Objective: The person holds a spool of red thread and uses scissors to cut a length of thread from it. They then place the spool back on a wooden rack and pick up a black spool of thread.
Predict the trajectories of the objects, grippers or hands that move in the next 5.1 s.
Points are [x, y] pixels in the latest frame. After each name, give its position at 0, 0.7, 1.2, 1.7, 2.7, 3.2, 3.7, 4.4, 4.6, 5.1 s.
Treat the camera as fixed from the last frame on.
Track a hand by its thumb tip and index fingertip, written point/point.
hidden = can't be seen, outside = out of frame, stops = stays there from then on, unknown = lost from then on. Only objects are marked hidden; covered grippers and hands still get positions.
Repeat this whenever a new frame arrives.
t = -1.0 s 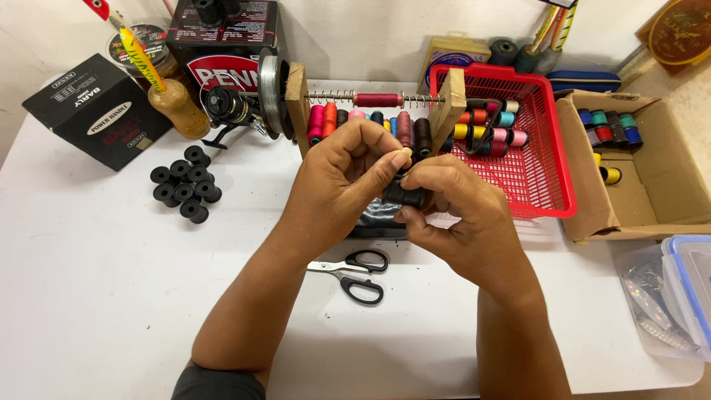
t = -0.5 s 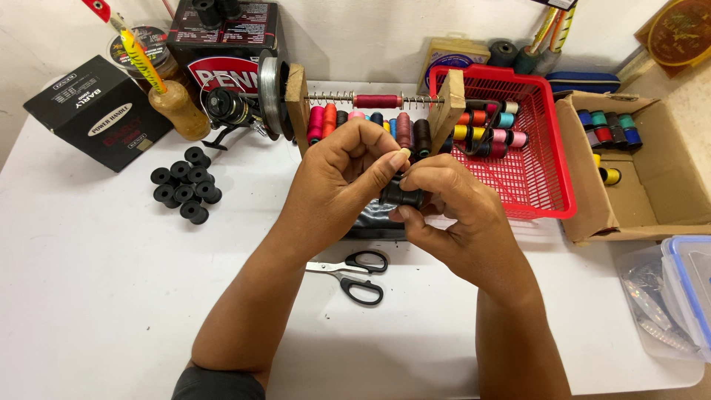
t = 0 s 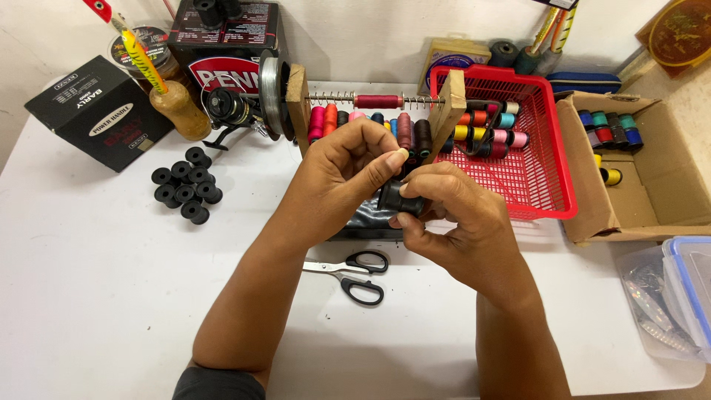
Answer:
black plastic spool: [401, 199] [487, 151] [448, 166] [422, 190] [426, 193] [428, 191] [414, 192] [402, 202] stops
left hand: [400, 157]/[392, 162] [443, 197]/[435, 204] [433, 198]/[428, 206] [419, 177]/[413, 183] [419, 189]/[420, 181] [421, 209]/[429, 202] [409, 177]/[414, 172] [403, 165]/[406, 164] [403, 165]/[405, 168] [402, 160]/[405, 171]
right hand: [399, 215]/[404, 194] [486, 166]/[508, 150] [446, 179]/[459, 160] [417, 202]/[421, 183] [414, 207]/[411, 181] [410, 205]/[415, 177] [413, 211]/[410, 185] [413, 223]/[412, 192] [413, 227]/[406, 191] [411, 224]/[409, 197]

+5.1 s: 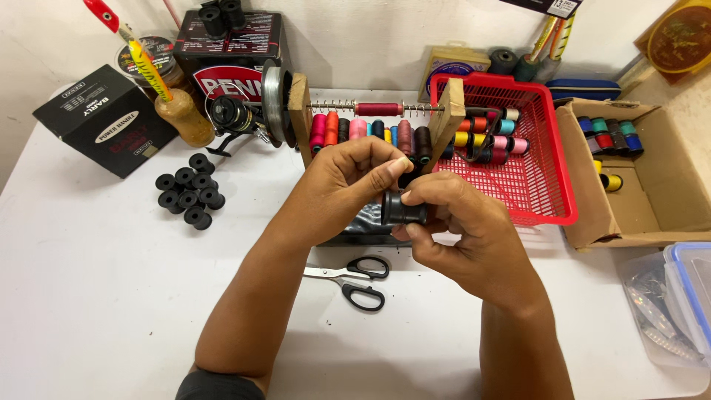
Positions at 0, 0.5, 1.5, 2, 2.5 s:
black plastic spool: [404, 210] [463, 164] [407, 221] [460, 185] [446, 169]
left hand: [402, 166]/[405, 178] [435, 202]/[435, 210] [405, 186]/[406, 192] [425, 200]/[427, 205] [424, 236]/[425, 227]
right hand: [411, 230]/[410, 203] [467, 178]/[478, 158] [415, 247]/[415, 208] [461, 203]/[476, 178] [451, 184]/[457, 161]

